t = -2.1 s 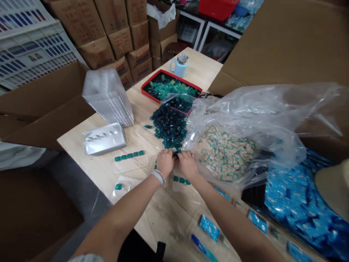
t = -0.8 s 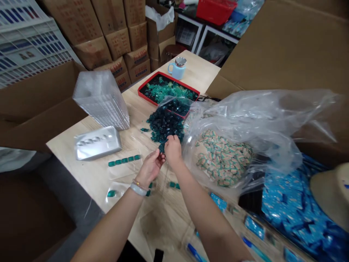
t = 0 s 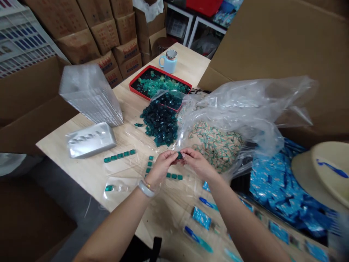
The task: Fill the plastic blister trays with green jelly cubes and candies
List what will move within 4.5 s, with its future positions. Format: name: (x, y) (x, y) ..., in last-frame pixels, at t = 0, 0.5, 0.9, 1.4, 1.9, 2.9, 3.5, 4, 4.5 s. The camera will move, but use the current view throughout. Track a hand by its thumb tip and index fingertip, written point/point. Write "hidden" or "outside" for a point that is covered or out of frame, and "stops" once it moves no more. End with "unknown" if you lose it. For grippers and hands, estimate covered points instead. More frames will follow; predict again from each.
green jelly cube: (179, 156) (194, 191) hidden hidden hidden hidden hidden hidden hidden
green jelly cube: hidden hidden hidden hidden hidden (177, 153) (182, 162) (187, 174) (192, 184)
left hand: (179, 154)/(181, 158) (195, 186)/(194, 193) (190, 175)/(192, 179) (177, 135)/(178, 133) (162, 80)/(161, 80) (179, 152)/(177, 153) (184, 161)/(182, 167) (177, 183)/(181, 177) (117, 200)/(116, 203)
right hand: (182, 156)/(180, 157) (195, 193)/(191, 190) (195, 183)/(192, 182) (192, 180)/(191, 176) (172, 144)/(170, 145) (179, 153)/(178, 153) (185, 167)/(181, 162) (188, 182)/(184, 179) (168, 200)/(164, 190)

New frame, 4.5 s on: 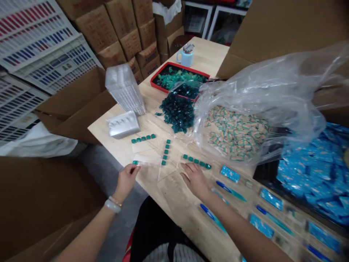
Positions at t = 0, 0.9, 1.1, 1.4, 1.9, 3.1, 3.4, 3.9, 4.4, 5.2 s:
green jelly cube: hidden hidden hidden (165, 121) (161, 131) (140, 165) (142, 165) (137, 164) (139, 162) (141, 160)
left hand: (141, 168)/(140, 170) (164, 122)/(167, 119) (165, 122)/(166, 120) (163, 118)/(164, 121) (158, 131)/(161, 128) (132, 165)/(136, 159) (132, 165)/(137, 160) (129, 166)/(133, 159) (138, 161)/(142, 158) (161, 115)/(161, 115)
right hand: (183, 173)/(180, 166) (170, 122)/(168, 119) (170, 122)/(168, 119) (162, 119)/(163, 118) (157, 132)/(159, 132) (137, 165)/(136, 162) (137, 165)/(138, 160) (136, 165)/(137, 158) (161, 193)/(158, 185) (170, 129)/(167, 130)

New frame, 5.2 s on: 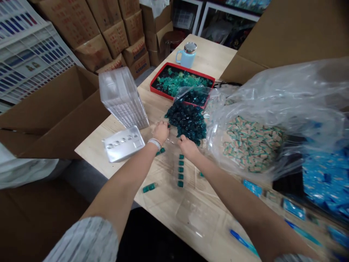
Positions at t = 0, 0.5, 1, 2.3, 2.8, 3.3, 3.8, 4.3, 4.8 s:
green jelly cube: hidden (192, 184) (195, 210) (192, 207) stops
green jelly cube: hidden (185, 184) (179, 218) (213, 233) (212, 237) (210, 235) (207, 235) (200, 213) (201, 216)
green jelly cube: hidden (180, 185) (177, 220) (202, 233) hidden hidden hidden (190, 221) (193, 223)
left hand: (170, 128)/(170, 127) (191, 186)/(189, 189) (185, 216)/(183, 212) (213, 230)/(208, 226) (216, 241)/(210, 238) (206, 227)/(203, 231) (206, 227)/(201, 219) (192, 225)/(196, 215) (197, 226)/(194, 214)
right hand: (183, 145)/(179, 145) (191, 189)/(190, 184) (194, 215)/(194, 213) (212, 226)/(215, 231) (211, 235)/(211, 238) (213, 231)/(215, 235) (208, 235)/(200, 227) (199, 212)/(196, 205) (202, 212)/(201, 211)

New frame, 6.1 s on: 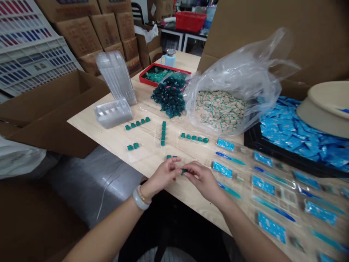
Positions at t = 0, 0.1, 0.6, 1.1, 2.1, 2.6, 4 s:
green jelly cube: (185, 171) (185, 159) stops
green jelly cube: hidden hidden hidden hidden (185, 120) (194, 150) (192, 163)
left hand: (182, 169)/(181, 160) (179, 163)/(180, 156) (176, 162)/(177, 160) (176, 156)/(179, 149) (186, 117)/(186, 119) (196, 150)/(199, 146) (177, 117)/(182, 114)
right hand: (185, 171)/(181, 169) (185, 162)/(182, 161) (183, 163)/(182, 159) (185, 154)/(184, 147) (178, 120)/(183, 119) (194, 152)/(192, 149) (193, 136)/(191, 129)

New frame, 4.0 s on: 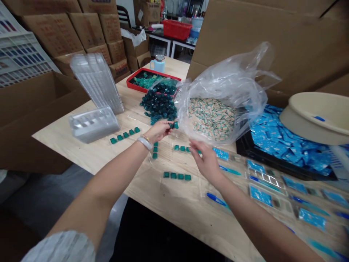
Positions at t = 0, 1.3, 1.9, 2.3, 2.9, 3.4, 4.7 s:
green jelly cube: (174, 126) (187, 165) (201, 175) (196, 180) hidden hidden (194, 180)
green jelly cube: (171, 125) (181, 164) (182, 167) (184, 176) (128, 162) (129, 166) (129, 166)
left hand: (170, 128)/(175, 125) (186, 168)/(188, 160) (187, 170)/(192, 168) (183, 175)/(185, 173) (121, 171)/(121, 161) (110, 175)/(115, 165) (153, 108)/(155, 107)
right hand: (189, 152)/(186, 143) (188, 167)/(193, 168) (202, 179)/(198, 176) (193, 182)/(190, 174) (127, 163)/(125, 161) (157, 158)/(156, 148) (161, 109)/(159, 107)

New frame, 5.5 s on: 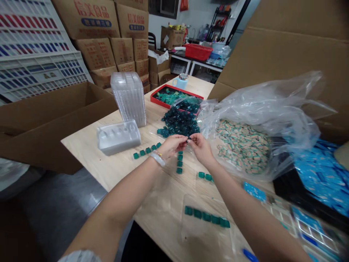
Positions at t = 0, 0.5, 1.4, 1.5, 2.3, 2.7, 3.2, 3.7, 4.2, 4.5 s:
green jelly cube: (189, 138) (171, 166) (159, 184) stops
green jelly cube: hidden hidden hidden hidden (181, 138) (192, 145) (164, 186) stops
green jelly cube: hidden hidden hidden hidden hidden hidden (160, 149) (174, 179) (195, 225) outside
left hand: (188, 138)/(188, 141) (170, 172)/(169, 173) (144, 192)/(147, 186) (144, 193)/(147, 187) (176, 133)/(177, 135) (176, 131)/(178, 132) (160, 144)/(161, 144) (160, 124)/(161, 126) (196, 230)/(198, 217) outside/(209, 260)
right hand: (188, 140)/(190, 139) (172, 174)/(171, 174) (155, 189)/(157, 186) (153, 190)/(155, 187) (181, 139)/(181, 139) (190, 144)/(189, 147) (165, 189)/(162, 188) (147, 223)/(147, 200) (198, 236)/(195, 222) outside

